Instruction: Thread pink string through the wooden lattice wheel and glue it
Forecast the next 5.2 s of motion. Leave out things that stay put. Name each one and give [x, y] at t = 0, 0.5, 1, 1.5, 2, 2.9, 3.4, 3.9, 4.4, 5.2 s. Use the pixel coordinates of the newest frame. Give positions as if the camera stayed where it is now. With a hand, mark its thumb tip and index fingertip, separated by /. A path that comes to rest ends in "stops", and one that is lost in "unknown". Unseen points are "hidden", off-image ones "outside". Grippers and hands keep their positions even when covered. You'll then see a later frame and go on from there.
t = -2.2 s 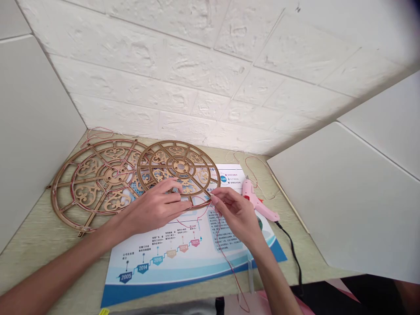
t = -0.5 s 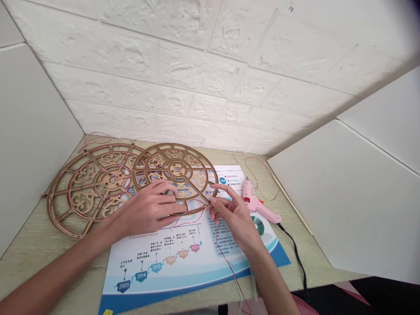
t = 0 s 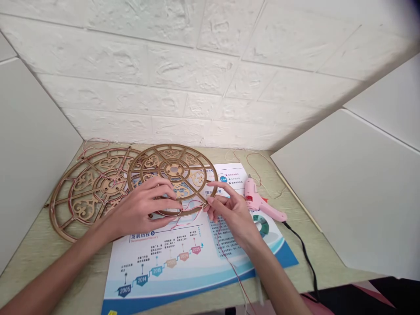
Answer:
pink string: [211, 224] [200, 215] [184, 214] [182, 216] [182, 219] [177, 224] [175, 225] [174, 225] [172, 228] [173, 231]
left hand: [175, 212]/[182, 210] [177, 216]/[183, 208] [176, 217]/[182, 212] [178, 218]/[184, 215] [179, 219]/[184, 210] [181, 215]/[183, 214] [179, 209]/[181, 212] [179, 207]/[181, 211] [177, 209]/[179, 213] [183, 218]/[179, 205]
right hand: [206, 196]/[207, 186] [205, 197]/[204, 194] [188, 208]/[188, 211] [187, 210]/[187, 213] [187, 213]/[186, 215] [189, 213]/[187, 215] [191, 212]/[184, 215] [188, 211]/[184, 215] [185, 218]/[177, 220] [188, 210]/[182, 214]

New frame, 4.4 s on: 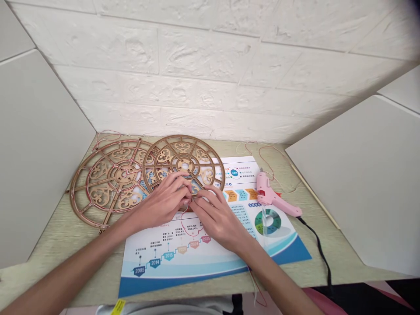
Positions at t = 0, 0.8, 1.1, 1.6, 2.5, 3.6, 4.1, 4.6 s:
left hand: [188, 199]/[189, 203] [194, 207]/[190, 195] [192, 201]/[191, 200] [190, 199]/[191, 201] [190, 198]/[193, 199] [176, 217]/[181, 198] [179, 210]/[174, 207] [183, 207]/[181, 203]
right hand: [196, 207]/[188, 209] [199, 200]/[193, 203] [200, 199]/[195, 200] [200, 199]/[192, 200] [198, 200]/[193, 201] [199, 200]/[197, 201] [192, 207]/[185, 203] [199, 205]/[188, 206]

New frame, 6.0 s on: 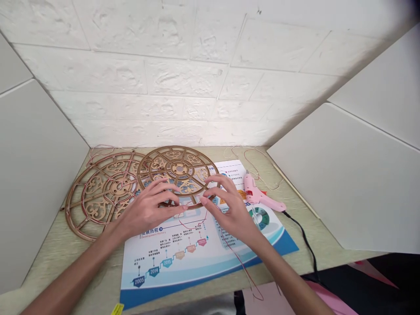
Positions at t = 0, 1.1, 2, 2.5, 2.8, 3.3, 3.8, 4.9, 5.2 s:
pink string: [192, 227] [193, 227] [193, 230] [189, 230] [189, 231] [189, 231] [189, 232] [188, 231] [184, 232]
left hand: [177, 208]/[187, 210] [171, 206]/[194, 208] [178, 210]/[186, 208] [185, 210]/[177, 216] [182, 205]/[175, 216] [186, 211]/[179, 221] [186, 211]/[179, 222] [186, 211]/[174, 220] [185, 211]/[175, 220]
right hand: [204, 196]/[204, 199] [195, 200]/[196, 204] [196, 203]/[195, 207] [194, 204]/[193, 208] [191, 205]/[192, 212] [192, 207]/[191, 214] [192, 208]/[190, 216] [196, 208]/[190, 211] [195, 211]/[190, 213]

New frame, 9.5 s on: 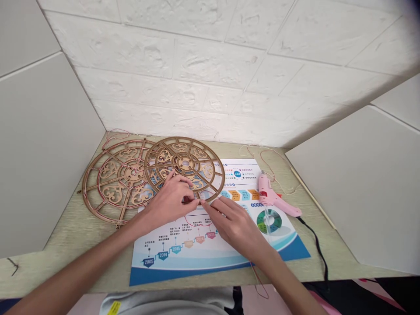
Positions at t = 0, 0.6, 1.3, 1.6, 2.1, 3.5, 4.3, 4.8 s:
pink string: [196, 224] [197, 224] [198, 221] [199, 221] [203, 220] [221, 209] [219, 205] [219, 205]
right hand: [212, 209]/[199, 206] [214, 210]/[198, 203] [207, 200]/[205, 206] [206, 200]/[206, 206] [202, 200]/[211, 202] [219, 189]/[218, 192] [218, 189]/[222, 182] [219, 187]/[222, 183]

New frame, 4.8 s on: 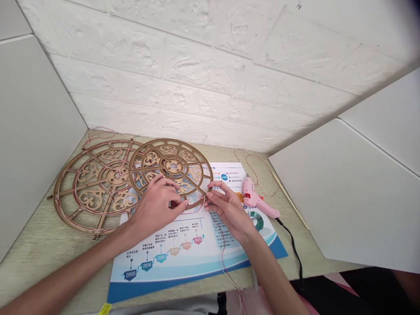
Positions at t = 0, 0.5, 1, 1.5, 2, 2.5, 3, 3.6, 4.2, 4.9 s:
right hand: [206, 193]/[209, 187] [210, 189]/[209, 188] [208, 196]/[211, 190] [205, 196]/[209, 193] [205, 192]/[209, 189] [207, 190]/[212, 195] [204, 196]/[211, 209] [204, 193]/[203, 198] [204, 192]/[210, 190] [203, 193]/[207, 186]

